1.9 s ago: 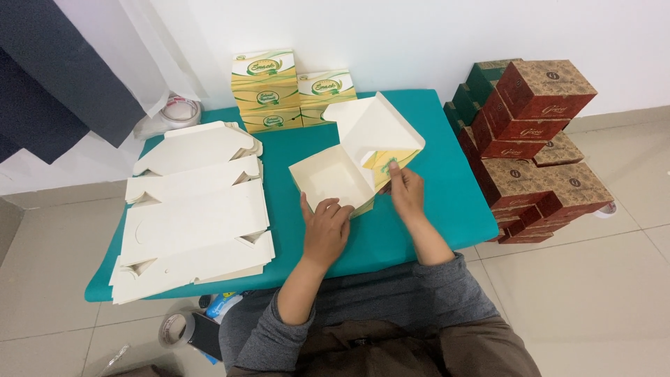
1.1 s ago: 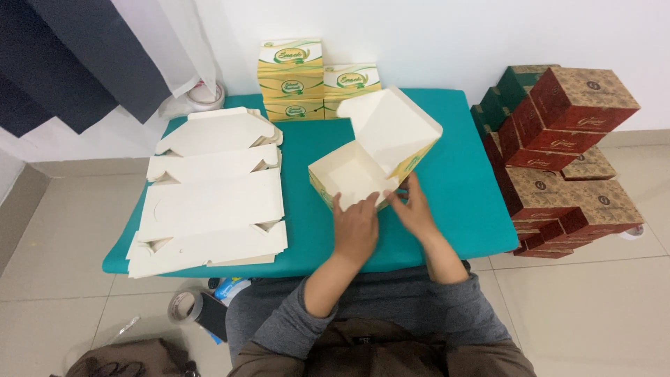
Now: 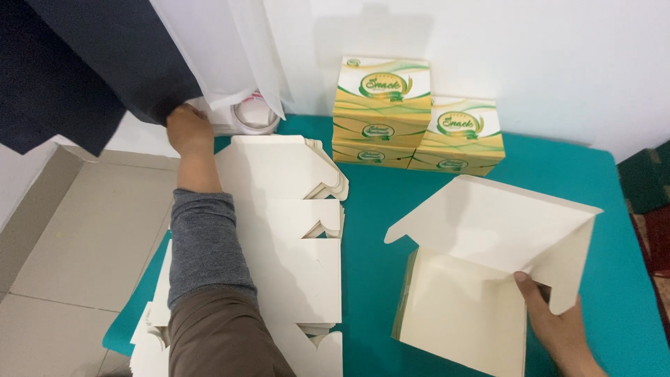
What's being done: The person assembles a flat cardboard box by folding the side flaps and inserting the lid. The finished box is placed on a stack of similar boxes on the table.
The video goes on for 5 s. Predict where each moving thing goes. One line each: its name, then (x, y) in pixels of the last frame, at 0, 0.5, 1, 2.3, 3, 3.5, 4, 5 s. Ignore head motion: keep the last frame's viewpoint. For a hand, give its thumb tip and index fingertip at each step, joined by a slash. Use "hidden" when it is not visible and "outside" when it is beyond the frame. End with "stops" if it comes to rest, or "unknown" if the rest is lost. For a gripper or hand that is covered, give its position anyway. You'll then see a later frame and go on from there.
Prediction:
yellow and white cardboard snack box: (482, 278) (468, 265) (444, 262) (458, 281) (477, 307) (467, 286) (462, 291) (444, 303)
translucent white liner sheet: hidden (213, 103) (198, 83) outside outside (482, 369) outside outside
left hand: (198, 112)/(196, 115) (201, 99)/(202, 103) (181, 115)/(178, 106) (434, 329)/(425, 318) (440, 346)/(438, 314) (434, 367)/(406, 340) outside/(409, 350) (344, 251)/(363, 233)
right hand: (521, 275)/(527, 257) (503, 261)/(510, 250) (495, 265)/(492, 263) (472, 329)/(474, 321) outside/(482, 338) outside/(468, 358) outside/(480, 375) outside/(503, 365)

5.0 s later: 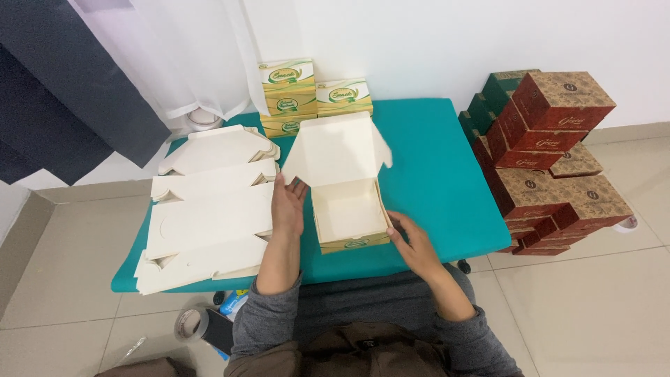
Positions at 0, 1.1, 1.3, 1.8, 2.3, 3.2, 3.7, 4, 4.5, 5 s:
yellow and white cardboard snack box: (343, 188) (337, 192) (337, 201) (339, 213) (337, 214) (335, 214) (336, 213) (336, 212) (363, 211) (362, 209)
left hand: (277, 175)/(291, 169) (305, 149)/(299, 138) (296, 168)/(295, 151) (305, 213)/(294, 200) (304, 215)/(295, 202) (293, 212)/(292, 206) (307, 222)/(297, 210) (310, 223)/(291, 187) (340, 231)/(328, 194) (336, 231)/(338, 212)
right hand: (384, 226)/(383, 213) (383, 201)/(388, 183) (374, 181)/(380, 164) (374, 198)/(373, 187) (373, 207)/(374, 194) (371, 214)/(373, 199) (373, 214)/(373, 199) (378, 213)/(381, 182) (402, 222)/(402, 191) (399, 224)/(393, 207)

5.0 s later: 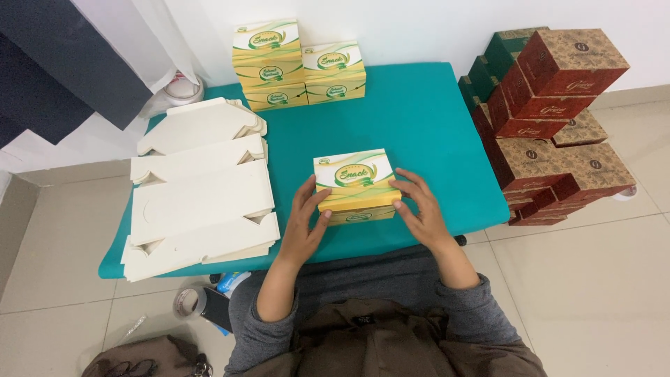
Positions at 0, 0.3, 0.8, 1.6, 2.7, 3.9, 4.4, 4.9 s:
yellow and white cardboard snack box: (356, 186) (356, 185) (355, 184) (355, 185) (353, 175) (334, 41) stops
left hand: (328, 210)/(330, 190) (327, 211)/(333, 193) (326, 213)/(332, 195) (336, 216)/(337, 196) (343, 207)/(313, 172) (316, 76)/(303, 84) (314, 78)/(306, 85) (228, 74)/(218, 75)
right hand: (395, 201)/(388, 182) (393, 201)/(387, 186) (393, 203)/(385, 191) (384, 214)/(382, 196) (372, 203)/(385, 171) (355, 63)/(365, 43) (354, 59)/(365, 40) (377, 82)/(392, 52)

